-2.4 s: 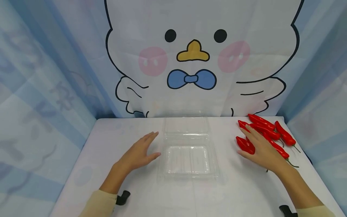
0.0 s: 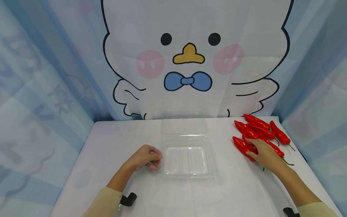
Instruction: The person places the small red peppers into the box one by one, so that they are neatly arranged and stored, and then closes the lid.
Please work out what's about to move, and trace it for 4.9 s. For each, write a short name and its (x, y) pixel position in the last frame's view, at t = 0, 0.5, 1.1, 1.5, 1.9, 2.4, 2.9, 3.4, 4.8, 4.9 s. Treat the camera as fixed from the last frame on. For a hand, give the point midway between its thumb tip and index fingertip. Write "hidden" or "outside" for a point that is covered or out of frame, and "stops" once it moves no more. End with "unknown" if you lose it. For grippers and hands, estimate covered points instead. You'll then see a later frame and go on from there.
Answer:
red chili pepper: (242, 148) (242, 148) (241, 148) (241, 148) (241, 148) (241, 148) (241, 148) (242, 146) (227, 132) (225, 132)
right hand: (246, 148) (246, 148) (243, 151) (243, 151) (243, 151) (241, 150) (242, 150) (243, 148) (231, 136) (229, 136)

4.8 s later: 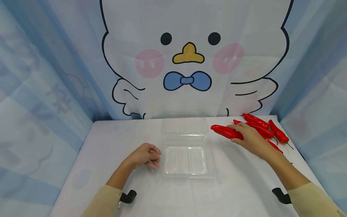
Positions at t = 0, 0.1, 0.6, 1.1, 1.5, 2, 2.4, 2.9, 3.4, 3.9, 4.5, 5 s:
red chili pepper: (227, 132) (226, 132) (217, 132) (207, 135) (203, 136) (195, 138) (189, 140) (184, 142) (182, 145) stops
right hand: (231, 135) (229, 135) (220, 135) (211, 137) (206, 138) (199, 139) (193, 141) (188, 142) (186, 145) stops

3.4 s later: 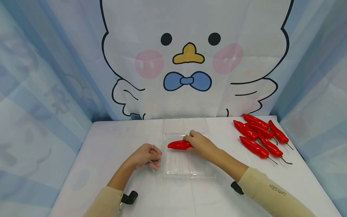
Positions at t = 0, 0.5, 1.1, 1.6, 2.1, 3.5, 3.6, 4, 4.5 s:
right hand: (186, 145) (186, 147) (186, 146) (187, 147) (186, 147) (201, 141) (203, 141) (216, 139) (234, 139)

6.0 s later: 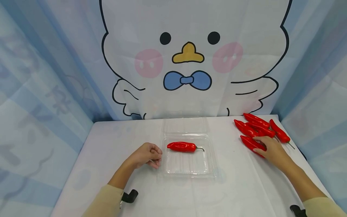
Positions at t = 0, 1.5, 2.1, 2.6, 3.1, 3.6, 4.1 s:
red chili pepper: (253, 145) (253, 146) (253, 147) (253, 146) (252, 144) (247, 141) (238, 137)
right hand: (254, 145) (252, 147) (254, 149) (255, 150) (253, 147) (248, 143) (240, 140)

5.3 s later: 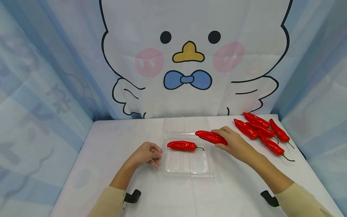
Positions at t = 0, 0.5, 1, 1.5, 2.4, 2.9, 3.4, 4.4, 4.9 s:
red chili pepper: (211, 137) (200, 137) (193, 140) (185, 142) (182, 149) (182, 152) stops
right hand: (214, 139) (203, 139) (196, 140) (189, 143) (186, 149) (186, 152) stops

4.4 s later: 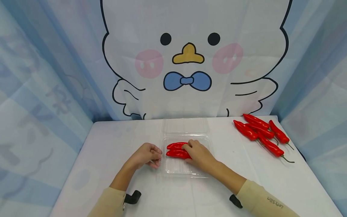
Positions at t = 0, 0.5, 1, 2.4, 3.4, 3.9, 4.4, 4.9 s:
right hand: (185, 155) (185, 155) (186, 155) (210, 146) (243, 141) (257, 138) (266, 140) (271, 143)

